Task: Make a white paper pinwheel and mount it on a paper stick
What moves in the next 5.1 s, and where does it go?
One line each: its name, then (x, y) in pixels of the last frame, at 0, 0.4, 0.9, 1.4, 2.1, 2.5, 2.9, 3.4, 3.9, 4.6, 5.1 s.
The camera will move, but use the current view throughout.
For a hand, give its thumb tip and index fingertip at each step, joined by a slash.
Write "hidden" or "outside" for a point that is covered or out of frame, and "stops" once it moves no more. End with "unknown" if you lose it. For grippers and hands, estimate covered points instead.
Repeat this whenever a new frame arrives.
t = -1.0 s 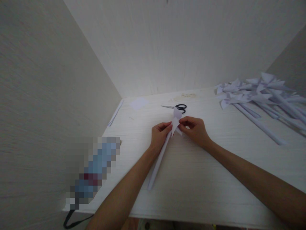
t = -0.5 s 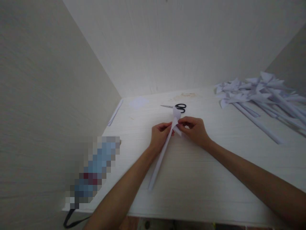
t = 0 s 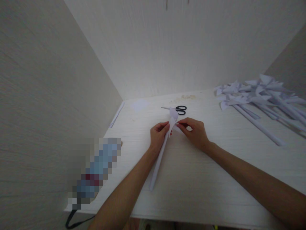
white paper pinwheel on a stick: (166, 139) (167, 140) (167, 141) (167, 142) (172, 139) (165, 132) (166, 128) (170, 125) (171, 125) (171, 126) (163, 121)
left hand: (171, 125)/(170, 123) (174, 126)/(173, 125) (175, 127)/(174, 126) (175, 127)/(174, 127) (177, 129)/(176, 127) (169, 123)/(167, 123) (167, 122)/(167, 121) (175, 129)/(174, 124) (176, 131)/(176, 124) (178, 131)/(177, 125) (170, 125)/(167, 121)
right hand: (177, 125)/(177, 126) (178, 125)/(179, 130) (179, 126)/(181, 132) (179, 127)/(180, 133) (180, 122)/(180, 127) (185, 119)/(186, 129) (164, 144)/(166, 145) (179, 127)/(182, 116) (178, 132)/(171, 121) (182, 128)/(180, 113) (171, 137)/(180, 141)

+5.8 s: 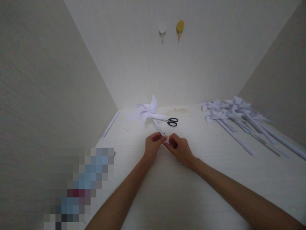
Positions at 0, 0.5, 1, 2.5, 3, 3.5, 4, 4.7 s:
white paper pinwheel on a stick: (155, 122) (191, 121) (253, 133) (253, 145) stops
left hand: (167, 138)/(165, 135) (169, 141)/(167, 137) (168, 142)/(167, 138) (169, 142)/(167, 140) (169, 142)/(168, 141) (170, 143)/(171, 142) (142, 119)/(141, 116) (138, 116)/(137, 118)
right hand: (165, 143)/(169, 144) (209, 139)/(208, 138) (270, 160)/(276, 161) (187, 136)/(189, 141) (170, 129)/(171, 134) (169, 131)/(170, 135) (169, 129)/(170, 133) (168, 128)/(170, 133)

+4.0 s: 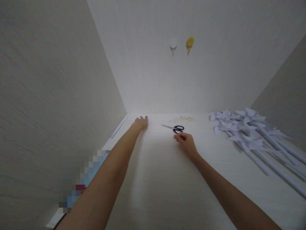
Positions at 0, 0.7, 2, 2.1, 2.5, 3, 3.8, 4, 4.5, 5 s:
white paper square: (142, 120) (144, 120) (165, 137) (165, 140) (167, 156) (166, 162) (173, 156) stops
left hand: (149, 124)/(148, 120) (145, 121)/(144, 122) (163, 139)/(163, 137) (160, 136)/(160, 137) (167, 147)/(166, 143) (169, 149)/(168, 145) (173, 150)/(175, 149) (174, 151)/(177, 150) (175, 151)/(177, 150) (175, 153)/(178, 152)
right hand: (175, 136)/(176, 141) (174, 135)/(176, 140) (171, 144)/(167, 146) (171, 146)/(168, 147) (175, 165)/(171, 165) (175, 174)/(172, 175) (177, 151)/(179, 154) (179, 150)/(180, 153) stops

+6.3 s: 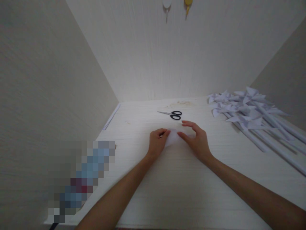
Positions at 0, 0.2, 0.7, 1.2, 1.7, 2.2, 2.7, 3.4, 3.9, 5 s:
white paper square: (173, 137) (174, 133) (178, 134) (178, 134) (174, 133) (173, 133) (174, 133) (174, 134) (175, 134) (175, 145)
right hand: (179, 132)/(182, 126) (176, 133)/(178, 126) (175, 134)/(175, 132) (175, 135)/(175, 133) (174, 135)/(174, 136) (177, 132)/(176, 139) (179, 131)/(179, 133) (183, 129)/(189, 132) (191, 123)/(191, 127) (175, 137)/(180, 143)

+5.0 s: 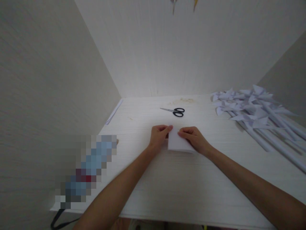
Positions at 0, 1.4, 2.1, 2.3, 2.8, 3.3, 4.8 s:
white paper square: (177, 141) (171, 142) (174, 146) (175, 151) (171, 138) (179, 131) (176, 126)
left hand: (174, 126)/(172, 132) (168, 125)/(166, 130) (174, 130)/(171, 134) (156, 118)/(156, 120) (170, 126)/(167, 131) (177, 134)/(180, 133) (169, 129)/(171, 130)
right hand: (178, 134)/(182, 140) (176, 139)/(174, 138) (177, 139)/(185, 136) (176, 144)/(184, 139) (176, 137)/(175, 134) (185, 131)/(181, 131) (188, 127)/(184, 129)

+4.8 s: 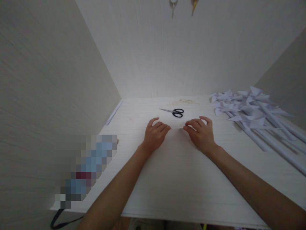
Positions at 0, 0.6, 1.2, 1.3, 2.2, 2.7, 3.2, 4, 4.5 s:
white paper square: (175, 127) (178, 128) (163, 114) (171, 116) (177, 123) (177, 125) (173, 126) (179, 151) (184, 155)
left hand: (168, 129)/(170, 130) (175, 132)/(176, 132) (154, 120)/(155, 123) (159, 121)/(160, 126) (179, 134)/(172, 125) (179, 136)/(173, 126) (180, 140)/(176, 129) (174, 138)/(169, 141) (173, 147)/(170, 148)
right hand: (187, 127)/(183, 129) (183, 130)/(181, 131) (205, 117)/(204, 119) (198, 118)/(197, 121) (182, 127)/(184, 132) (181, 128)/(185, 132) (181, 129)/(177, 130) (178, 145)/(180, 143) (182, 147)/(183, 148)

